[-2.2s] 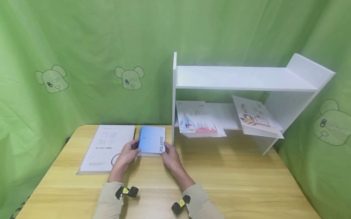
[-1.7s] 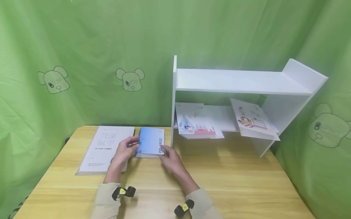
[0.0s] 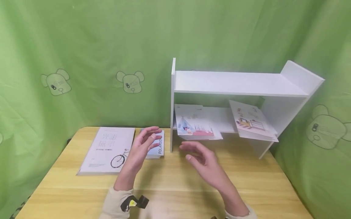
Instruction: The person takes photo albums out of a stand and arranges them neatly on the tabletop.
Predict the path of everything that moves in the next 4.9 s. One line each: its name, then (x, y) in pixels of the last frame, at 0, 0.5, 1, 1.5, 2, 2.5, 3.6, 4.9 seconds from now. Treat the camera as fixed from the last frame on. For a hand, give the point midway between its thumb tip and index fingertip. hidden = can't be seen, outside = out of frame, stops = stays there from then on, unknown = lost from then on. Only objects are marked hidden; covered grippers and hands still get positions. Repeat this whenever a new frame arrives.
photo album with blue tent illustration: (196, 122) (196, 122) (196, 122) (196, 122) (196, 122) (196, 122) (196, 125) (195, 134)
left hand: (167, 131) (176, 132) (180, 132) (183, 133) (184, 131) (185, 131) (186, 133) (184, 142)
right hand: (193, 149) (218, 137) (231, 134) (233, 134) (231, 133) (231, 134) (228, 135) (223, 138)

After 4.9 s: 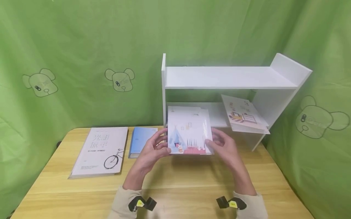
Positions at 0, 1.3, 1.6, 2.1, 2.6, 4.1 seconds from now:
photo album with blue tent illustration: (189, 130) (185, 145) (180, 154) (170, 161) (158, 169) (134, 192)
left hand: (178, 139) (172, 150) (166, 155) (159, 162) (148, 166) (124, 188)
right hand: (216, 133) (211, 148) (205, 155) (194, 158) (183, 166) (162, 188)

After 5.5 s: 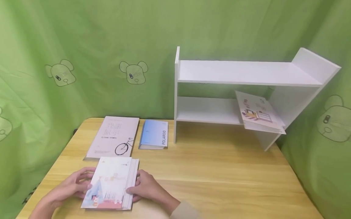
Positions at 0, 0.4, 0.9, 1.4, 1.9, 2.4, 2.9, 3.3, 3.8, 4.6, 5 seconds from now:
photo album with blue tent illustration: (112, 182) (107, 177) (97, 177) (99, 179) stops
right hand: (140, 183) (134, 179) (124, 180) (130, 183) (136, 174) (158, 161) (181, 150) (196, 144) (212, 137) (236, 131) (252, 129)

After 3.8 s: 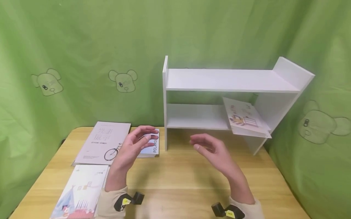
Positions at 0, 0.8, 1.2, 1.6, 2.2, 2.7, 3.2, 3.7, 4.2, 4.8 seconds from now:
pink photo album with furniture illustration: (246, 117) (246, 117) (246, 117) (246, 117) (246, 117) (246, 117) (246, 117) (248, 121) (248, 124) (245, 129)
left hand: (162, 133) (178, 134) (188, 137) (203, 133) (228, 125) (238, 121) (239, 121) (242, 127) (240, 130) (237, 139)
right hand: (201, 142) (224, 135) (239, 134) (262, 132) (274, 132) (278, 133) (278, 134) (279, 135) (279, 138) (274, 141)

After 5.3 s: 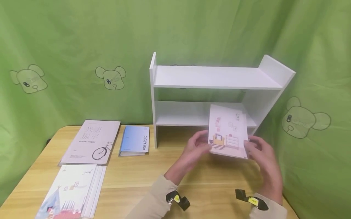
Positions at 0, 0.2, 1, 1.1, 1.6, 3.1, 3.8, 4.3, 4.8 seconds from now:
pink photo album with furniture illustration: (228, 131) (225, 135) (213, 147) (211, 148) (205, 154) (174, 168) (155, 173) (143, 177) hidden
left hand: (219, 139) (216, 141) (203, 150) (202, 151) (193, 153) (166, 166) (150, 168) (138, 170) unknown
right hand: (254, 138) (251, 140) (240, 148) (238, 149) (231, 150) (200, 161) (183, 167) (172, 170) unknown

